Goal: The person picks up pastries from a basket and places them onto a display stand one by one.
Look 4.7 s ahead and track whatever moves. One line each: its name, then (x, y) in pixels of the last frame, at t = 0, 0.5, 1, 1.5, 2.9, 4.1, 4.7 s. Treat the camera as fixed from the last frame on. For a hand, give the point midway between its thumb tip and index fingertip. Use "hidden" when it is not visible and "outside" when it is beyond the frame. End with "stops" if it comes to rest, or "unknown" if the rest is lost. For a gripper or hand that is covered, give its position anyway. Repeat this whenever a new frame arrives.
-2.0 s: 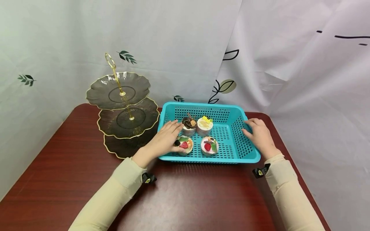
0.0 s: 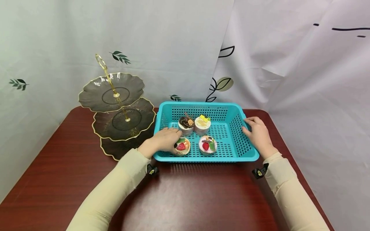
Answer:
cream cupcake with strawberry and dark berries: (182, 146) (184, 145) (186, 142) (183, 140) (152, 123) (132, 117) (132, 117)
left hand: (177, 147) (179, 146) (181, 143) (178, 141) (145, 125) (127, 112) (127, 114)

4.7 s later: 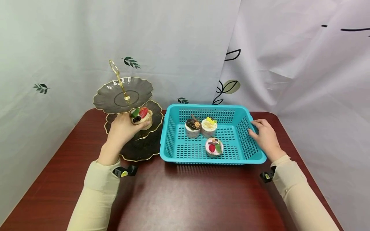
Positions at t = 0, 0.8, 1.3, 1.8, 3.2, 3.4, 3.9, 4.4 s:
left hand: (136, 116) (134, 113) (146, 119) (177, 129) (209, 136) (209, 141) (208, 145) (210, 148)

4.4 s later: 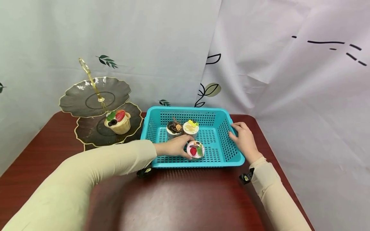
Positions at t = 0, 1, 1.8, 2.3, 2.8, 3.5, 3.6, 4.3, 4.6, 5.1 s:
pink frosted cupcake with red berry: (195, 150) (195, 151) (189, 148) (183, 144) (180, 142) (171, 149) (169, 150) (151, 156) (140, 154) (120, 148)
left hand: (192, 151) (192, 153) (186, 150) (181, 146) (176, 143) (167, 150) (165, 151) (146, 156) (134, 155) (113, 149)

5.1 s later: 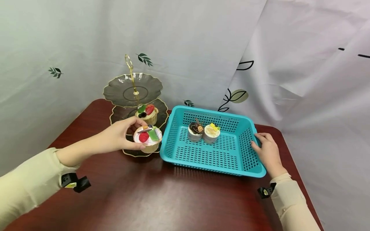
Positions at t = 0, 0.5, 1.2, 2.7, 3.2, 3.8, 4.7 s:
pink frosted cupcake with red berry: (148, 139) (128, 128) (117, 114) (124, 115) stops
left hand: (142, 139) (121, 128) (108, 114) (118, 111) (118, 112) (119, 111) (114, 112)

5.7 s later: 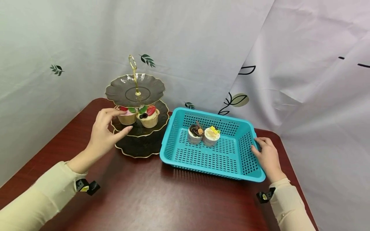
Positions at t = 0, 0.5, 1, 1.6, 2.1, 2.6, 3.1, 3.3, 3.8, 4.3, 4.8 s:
left hand: (124, 119) (153, 135) (179, 139) (198, 124) (205, 114) (206, 122) (200, 127) (198, 128) (195, 132) stops

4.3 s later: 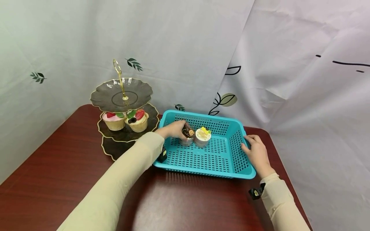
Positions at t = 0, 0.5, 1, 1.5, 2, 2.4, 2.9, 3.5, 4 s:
chocolate-topped dessert cup: (187, 135) (187, 135) (189, 134) (190, 132) (190, 129) (191, 130) (192, 134) (188, 132) (182, 121)
left hand: (186, 133) (186, 133) (187, 132) (189, 130) (189, 127) (190, 128) (192, 131) (188, 129) (181, 117)

